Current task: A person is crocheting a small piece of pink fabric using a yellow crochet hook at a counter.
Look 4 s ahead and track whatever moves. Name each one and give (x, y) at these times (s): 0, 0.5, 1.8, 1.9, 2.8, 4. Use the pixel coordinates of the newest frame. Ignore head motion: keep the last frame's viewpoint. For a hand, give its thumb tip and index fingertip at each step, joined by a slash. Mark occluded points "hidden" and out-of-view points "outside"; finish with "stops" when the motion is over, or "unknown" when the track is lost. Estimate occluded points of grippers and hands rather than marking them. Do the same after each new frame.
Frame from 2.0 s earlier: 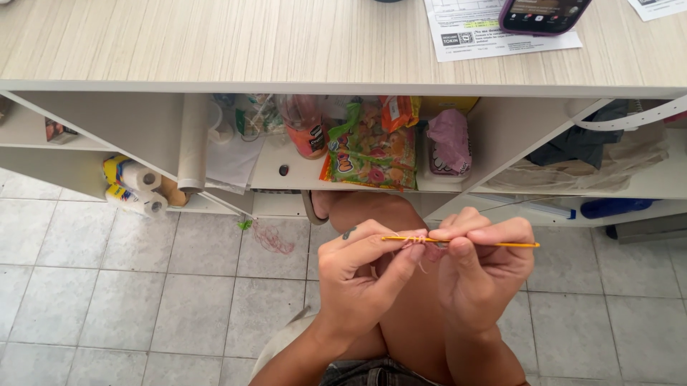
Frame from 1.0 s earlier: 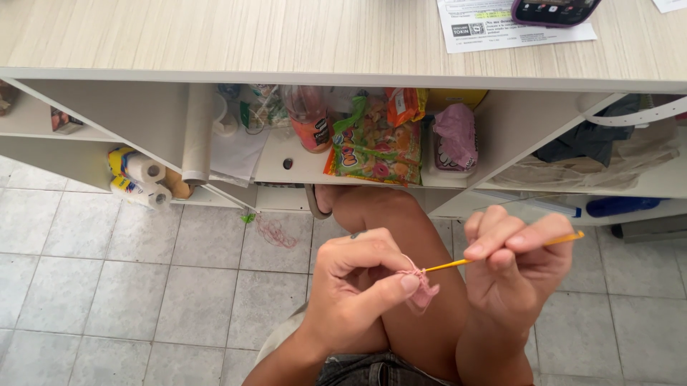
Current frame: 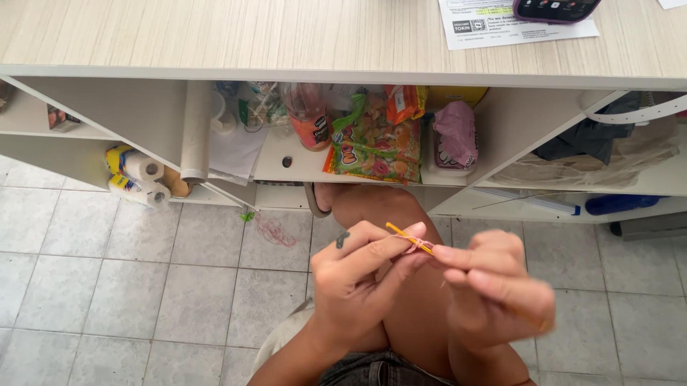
yellow crochet hook: (456, 267) (483, 248) (490, 245) (501, 248) (468, 235) (466, 308)
small pink crocheted piece: (420, 248) (424, 271) (429, 259) (428, 259) (421, 246) (419, 236)
left hand: (423, 254)/(415, 235) (426, 260)/(429, 259) (411, 258)/(430, 255) (412, 258)/(430, 255) (404, 245)/(420, 246) (416, 244)/(421, 231)
right hand: (455, 276)/(480, 280) (483, 250)/(500, 245) (487, 241)/(501, 242) (499, 247)/(515, 244) (470, 239)/(488, 231) (451, 299)/(485, 323)

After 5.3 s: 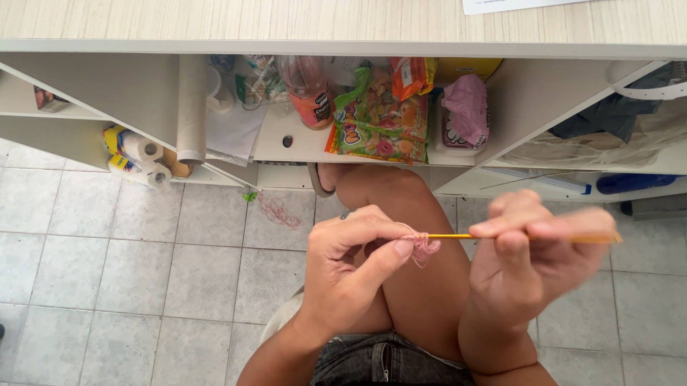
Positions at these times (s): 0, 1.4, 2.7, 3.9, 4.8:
yellow crochet hook: (515, 237) (474, 224) (490, 226) (463, 225) (480, 281)
small pink crocheted piece: (423, 249) (418, 229) (416, 243) (426, 240) (411, 216)
left hand: (412, 239)/(428, 244) (420, 232)/(424, 222) (419, 243)/(419, 241) (427, 244)/(433, 231) (412, 220)/(409, 206)
right hand: (515, 232)/(542, 231) (477, 224)/(494, 222) (498, 222)/(513, 221) (475, 222)/(484, 221) (472, 279)/(507, 297)

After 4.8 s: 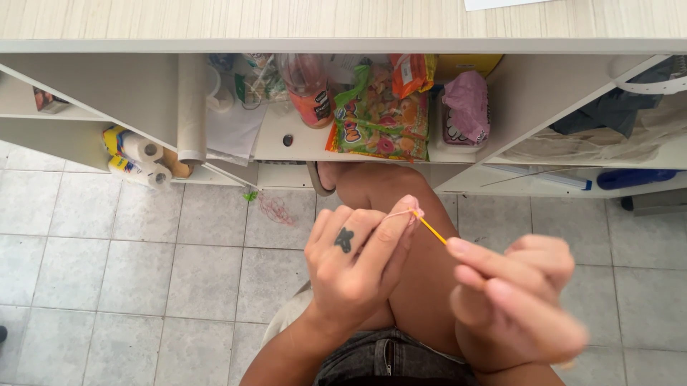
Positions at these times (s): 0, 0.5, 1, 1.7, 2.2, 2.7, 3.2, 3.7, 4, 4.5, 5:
yellow crochet hook: (483, 277) (478, 229) (511, 237) (480, 218) (456, 228) (473, 232) (478, 235) (480, 229) (481, 227) (478, 222) (474, 225)
small pink crocheted piece: (413, 212) (419, 234) (413, 256) (431, 235) (434, 237) (445, 239) (446, 239) (450, 242) (450, 234) (442, 227) (429, 225)
left hand: (414, 217)/(411, 202) (427, 239)/(424, 230) (420, 254)/(422, 259) (434, 246)/(437, 232) (428, 240)/(434, 234) (434, 243)/(438, 235) (445, 254)/(442, 241) (417, 233)/(442, 256) (444, 234)/(448, 229) (425, 220)/(439, 238) (448, 232)/(446, 227)
right hand: (475, 274)/(510, 292) (481, 233)/(501, 226) (514, 240)/(536, 231) (489, 215)/(501, 215) (458, 238)/(474, 234) (461, 241)/(488, 238) (464, 243)/(493, 242) (474, 239)/(498, 232) (474, 237)/(491, 227) (471, 233)/(491, 228) (461, 235)/(485, 231)

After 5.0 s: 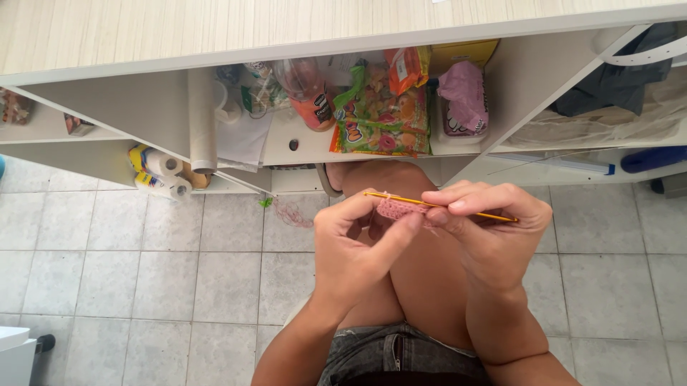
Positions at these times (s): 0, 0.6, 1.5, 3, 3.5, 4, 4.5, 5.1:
yellow crochet hook: (442, 207) (442, 207) (484, 214) (475, 213) (450, 264) (496, 230) (490, 234) (486, 227)
small pink crocheted piece: (400, 210) (404, 212) (408, 216) (406, 243) (405, 259) (403, 276) (401, 269) (399, 261)
left hand: (417, 215)/(416, 211) (406, 212)/(415, 218) (417, 216)/(419, 194) (409, 234)/(421, 223) (403, 226)/(404, 198) (399, 251)/(421, 251) (394, 225)/(408, 207) (399, 237)/(417, 234)
right hand: (431, 217)/(453, 211) (432, 215)/(454, 211) (478, 213)/(514, 200) (489, 208)/(499, 203) (435, 271)/(457, 274) (507, 227)/(526, 220) (495, 234)/(523, 230) (493, 225)/(512, 219)

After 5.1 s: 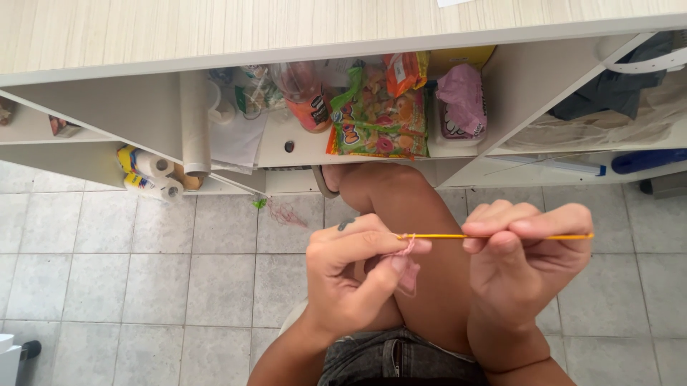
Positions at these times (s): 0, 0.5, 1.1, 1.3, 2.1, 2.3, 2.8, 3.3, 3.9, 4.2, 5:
yellow crochet hook: (495, 237) (492, 216) (459, 233) (451, 224) (440, 209) (464, 200) (457, 207) (466, 212) (493, 185) (516, 249) (482, 186)
small pink crocheted piece: (407, 272) (399, 280) (412, 225) (412, 223) (420, 219) (432, 224) (425, 220) (407, 224) (398, 236) (404, 234) (395, 238)
left hand: (407, 248)/(425, 245) (398, 256)/(415, 257) (403, 246)/(424, 215) (415, 230)/(416, 224) (430, 241)/(406, 244) (421, 248)/(419, 250) (435, 248)/(428, 179) (430, 225)/(440, 205) (425, 232)/(429, 230) (425, 225)/(428, 221) (423, 237)/(432, 232)
right hand: (502, 236)/(521, 229) (507, 209)/(517, 207) (466, 242)/(472, 227) (461, 235)/(465, 217) (433, 214)/(454, 208) (458, 203)/(480, 204) (454, 212)/(475, 219) (469, 217)/(494, 220) (506, 176)/(517, 155) (491, 239)/(483, 232) (495, 172)/(495, 160)

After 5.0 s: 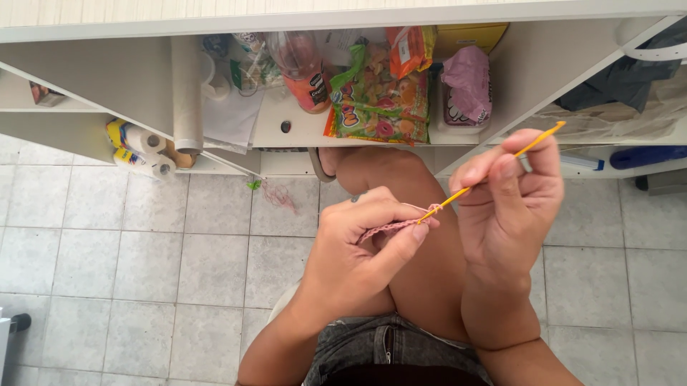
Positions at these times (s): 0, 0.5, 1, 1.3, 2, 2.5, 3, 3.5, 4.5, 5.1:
yellow crochet hook: (488, 175) (540, 220) (460, 274) (502, 243) (535, 185) (498, 152) (524, 158) (539, 199) (447, 235) (483, 228)
small pink crocheted piece: (394, 226) (401, 223) (394, 211) (397, 210) (396, 215) (398, 217) (394, 214) (395, 213) (389, 212) (383, 213)
left hand: (424, 226)/(434, 221) (421, 216)/(429, 213) (409, 201)/(406, 207) (410, 201)/(413, 203) (415, 213)/(423, 209) (421, 215)/(428, 215) (416, 212)/(423, 206) (411, 211)/(423, 205) (408, 200)/(411, 198) (411, 202)/(413, 193)
right hand: (505, 160)/(505, 148) (536, 224)/(573, 213) (442, 269)/(475, 285) (501, 245)/(534, 252) (540, 167)/(562, 172) (504, 130)/(508, 128) (529, 148)/(536, 140) (530, 192)/(559, 188) (438, 245)/(465, 243) (486, 234)/(517, 233)

